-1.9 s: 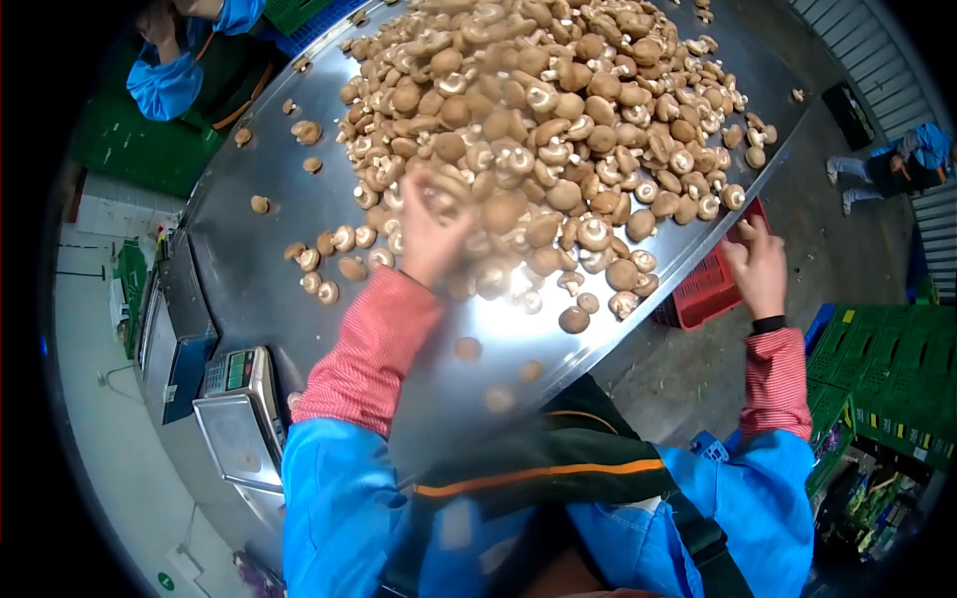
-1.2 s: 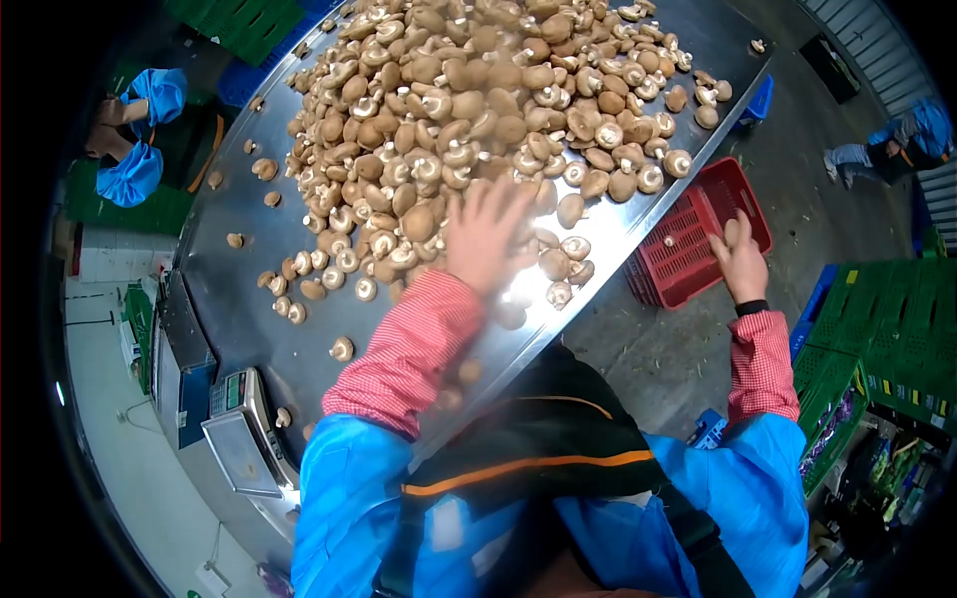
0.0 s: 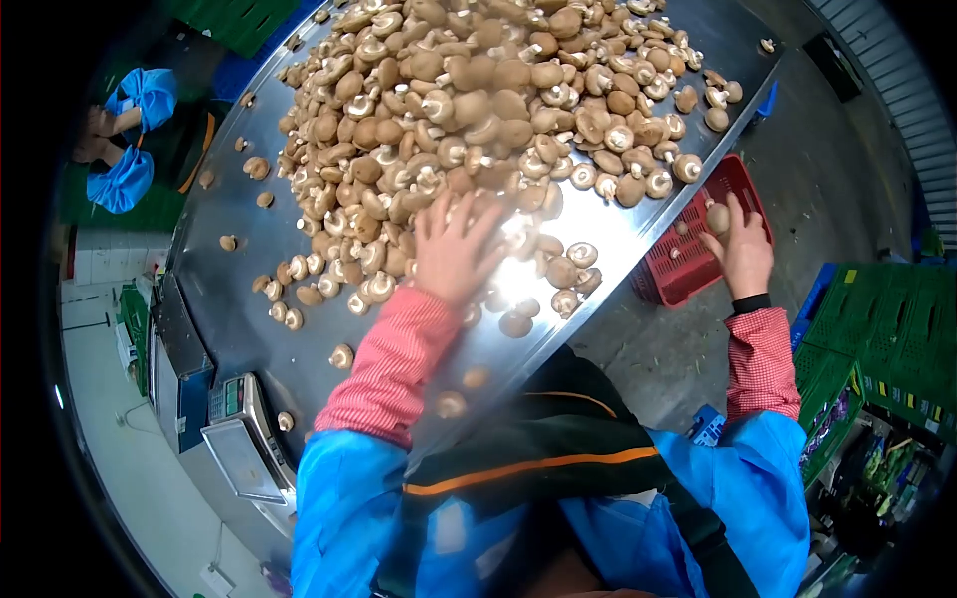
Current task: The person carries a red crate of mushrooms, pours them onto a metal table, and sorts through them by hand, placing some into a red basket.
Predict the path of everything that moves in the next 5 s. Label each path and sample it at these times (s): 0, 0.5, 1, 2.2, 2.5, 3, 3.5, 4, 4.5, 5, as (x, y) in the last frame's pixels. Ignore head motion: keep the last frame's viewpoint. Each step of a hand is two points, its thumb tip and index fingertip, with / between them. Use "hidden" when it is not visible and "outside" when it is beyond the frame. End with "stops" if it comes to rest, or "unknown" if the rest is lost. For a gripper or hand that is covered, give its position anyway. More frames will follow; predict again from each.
handful of mushrooms: hidden hidden hidden (519, 310) (675, 268) hidden hidden hidden hidden hidden
large brown mushroom: hidden hidden hidden hidden hidden hidden (682, 157) (702, 211) hidden hidden
left hand: (498, 252)/(497, 205) (402, 362)/(381, 335) (444, 249)/(412, 202) (508, 327)/(505, 321) (393, 188)/(365, 156) (554, 272)/(540, 232) (562, 243)/(564, 191) (437, 297)/(426, 268) (435, 309)/(423, 275) (474, 352)/(462, 325)
right hand: (706, 230)/(732, 199) (630, 222)/(637, 182) (508, 199)/(513, 179) (505, 300)/(496, 277) (677, 252)/(668, 228) (543, 256)/(533, 235) (677, 157)/(684, 130) (705, 214)/(709, 195) (659, 186)/(665, 182) (659, 203)/(670, 194)

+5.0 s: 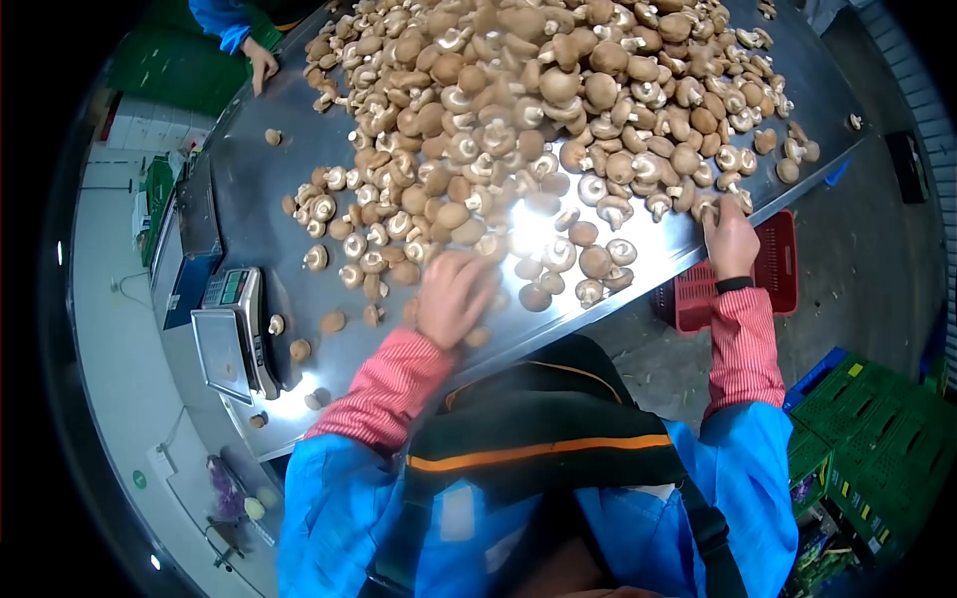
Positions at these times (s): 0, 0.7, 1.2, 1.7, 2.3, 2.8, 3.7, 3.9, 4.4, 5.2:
handful of mushrooms: hidden hidden hidden (587, 191) (591, 306) (732, 280) hidden hidden hidden hidden
handful of mushrooms: hidden hidden hidden hidden hidden hidden (574, 311) (553, 309) (734, 281) hidden
left hand: (487, 292)/(484, 261) (512, 232)/(496, 206) (491, 281)/(472, 258) (486, 287)/(469, 262) (601, 378)/(620, 350) (545, 321)/(549, 296) (503, 270)/(505, 252) (536, 314)/(539, 304) (522, 263)/(511, 237) (443, 296)/(424, 248)
right hand: (706, 210)/(719, 205) (572, 225)/(582, 206) (607, 178)/(623, 158) (563, 227)/(579, 207) (601, 306)/(583, 290) (769, 309)/(742, 311) (557, 313)/(554, 302) (557, 294)/(544, 287) (749, 307)/(778, 298) (727, 288)/(754, 269)

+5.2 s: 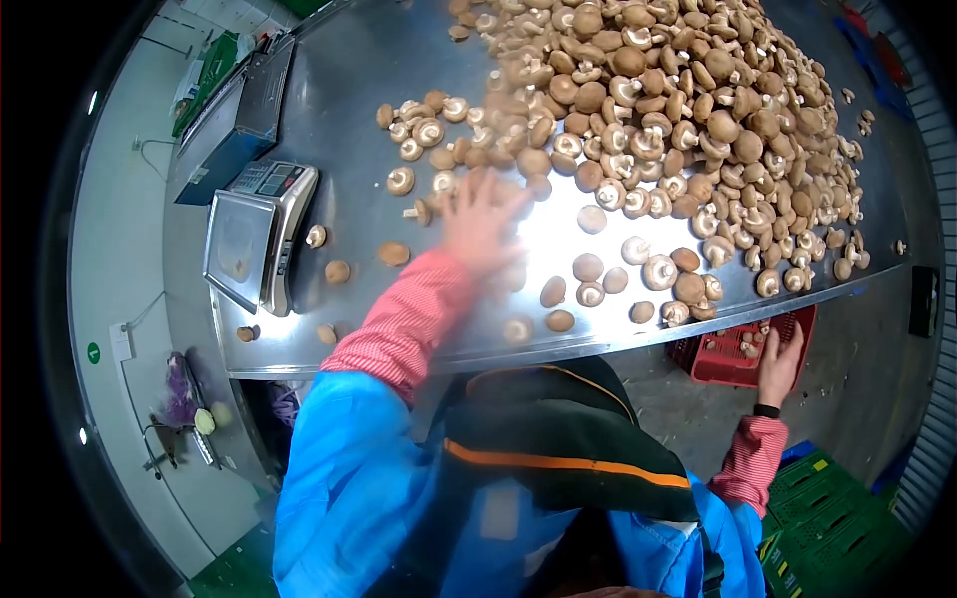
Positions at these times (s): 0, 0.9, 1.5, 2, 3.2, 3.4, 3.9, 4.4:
handful of mushrooms: hidden (543, 180) (509, 274) (530, 325) (656, 367) (758, 380) hidden hidden
brown mushroom: (393, 254) (393, 254) (393, 254) (355, 295) hidden hidden hidden hidden
left hand: (526, 249)/(527, 193) (384, 262)/(380, 248) (485, 278)/(477, 246) (370, 300)/(353, 278) (521, 335)/(524, 317) (502, 303)/(502, 279) (511, 316)/(508, 275) (485, 298)/(474, 262)
right hand: (773, 331)/(796, 322) (544, 190)/(552, 165) (497, 270)/(504, 252) (525, 308)/(508, 294) (672, 351)/(645, 313) (773, 354)/(759, 335) (709, 298)/(739, 270) (631, 278)/(649, 242)

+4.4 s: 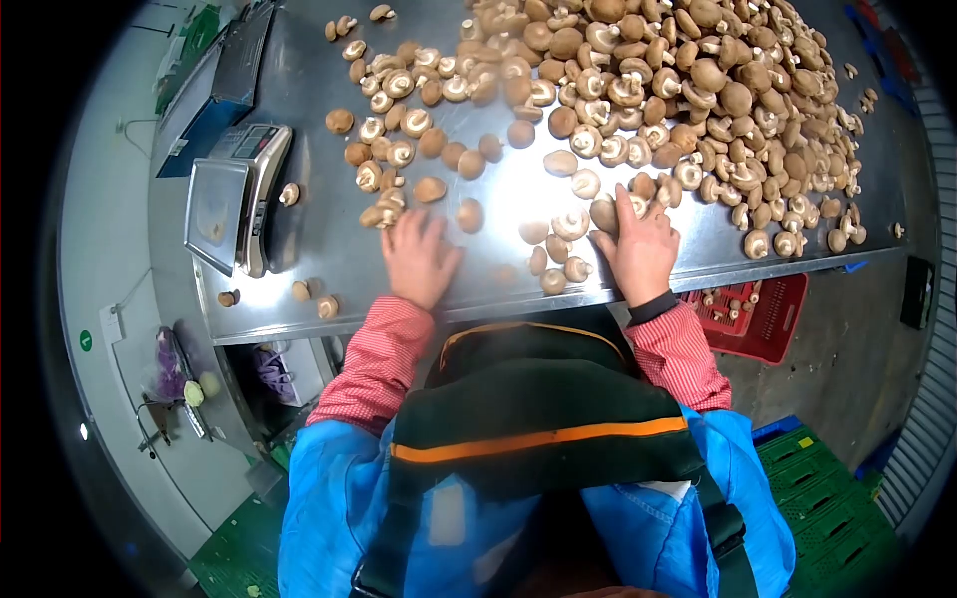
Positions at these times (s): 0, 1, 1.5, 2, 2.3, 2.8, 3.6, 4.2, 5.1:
handful of mushrooms: (616, 212) (642, 223) (612, 224) (737, 302) (758, 274) hidden hidden hidden hidden
left hand: (454, 253)/(441, 216) (595, 194)/(612, 164) (608, 247)/(621, 196) (713, 214)/(731, 196) (659, 152)/(680, 133) (680, 236)/(690, 187) (562, 143)/(558, 86) (473, 120)/(464, 86) (507, 93)/(507, 69)
right hand: (605, 229)/(622, 191) (632, 239)/(658, 219) (633, 221)/(611, 194) (761, 304)/(745, 285) (765, 300)/(787, 301) (734, 271)/(759, 248) (641, 137)/(672, 107) (482, 144)/(496, 96) (543, 71)/(548, 55)

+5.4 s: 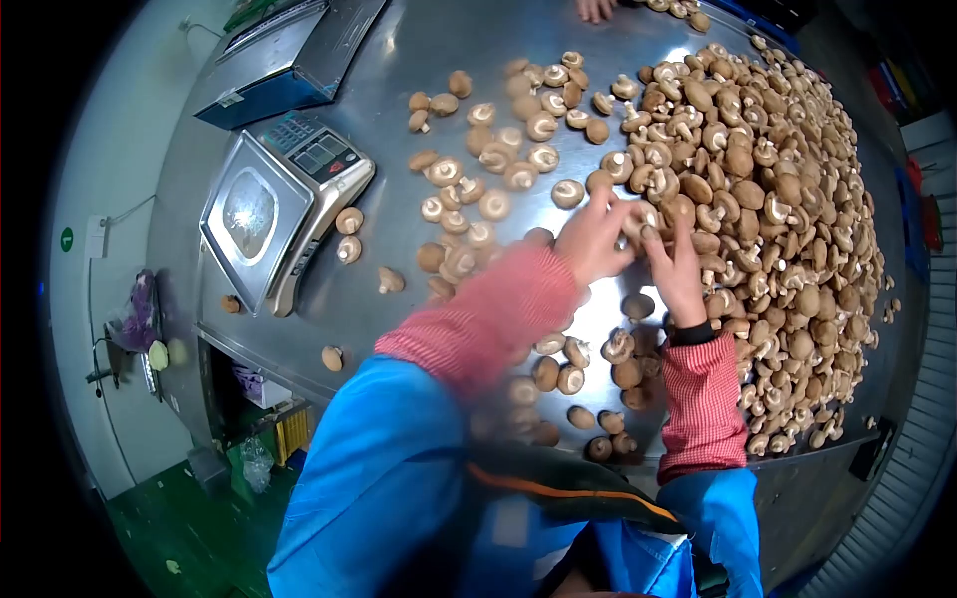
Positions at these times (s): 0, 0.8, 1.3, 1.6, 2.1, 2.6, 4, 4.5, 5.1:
handful of mushrooms: (652, 221) (530, 246) (549, 294) (599, 343) (590, 367) (708, 420) hidden hidden hidden
handful of mushrooms: hidden hidden hidden hidden hidden hidden (694, 377) (662, 403) (638, 415)
left hand: (631, 251)/(637, 215) (445, 236)/(444, 220) (450, 191)/(462, 171) (493, 205)/(493, 177) (524, 220)/(550, 196) (690, 402)/(705, 346) (661, 330)/(665, 309) (547, 275)/(544, 223) (632, 293)/(638, 258)
right hand: (646, 230)/(657, 213) (527, 262)/(532, 242) (549, 297)/(552, 284) (610, 331)/(587, 304) (599, 352)/(573, 345) (722, 409)/(705, 388) (690, 385)/(696, 361) (663, 394)/(654, 390) (648, 415)/(636, 391)

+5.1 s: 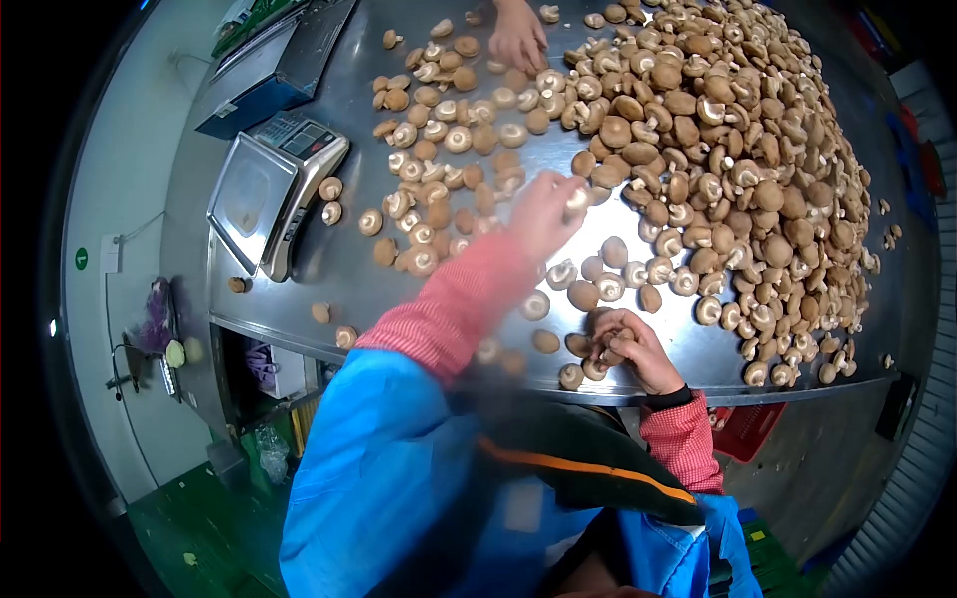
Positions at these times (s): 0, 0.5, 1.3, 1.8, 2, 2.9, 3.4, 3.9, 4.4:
handful of mushrooms: (606, 338) (624, 341) (628, 350) (631, 350) (665, 383) hidden hidden hidden hidden
left hand: (582, 218)/(582, 184) (489, 237)/(491, 208) (585, 310)/(590, 294) (595, 318)/(604, 296) (648, 393)/(666, 373) (516, 223)/(510, 172) (681, 202)/(698, 153) (511, 178)/(507, 131) (491, 125)/(496, 90)
right hand: (614, 335)/(602, 315) (631, 329)/(612, 321) (645, 344)/(614, 320) (645, 327)/(615, 324) (678, 373)/(651, 354) (751, 386)/(771, 376) (702, 363)/(710, 351) (675, 344)/(677, 341) (610, 201)/(618, 190)

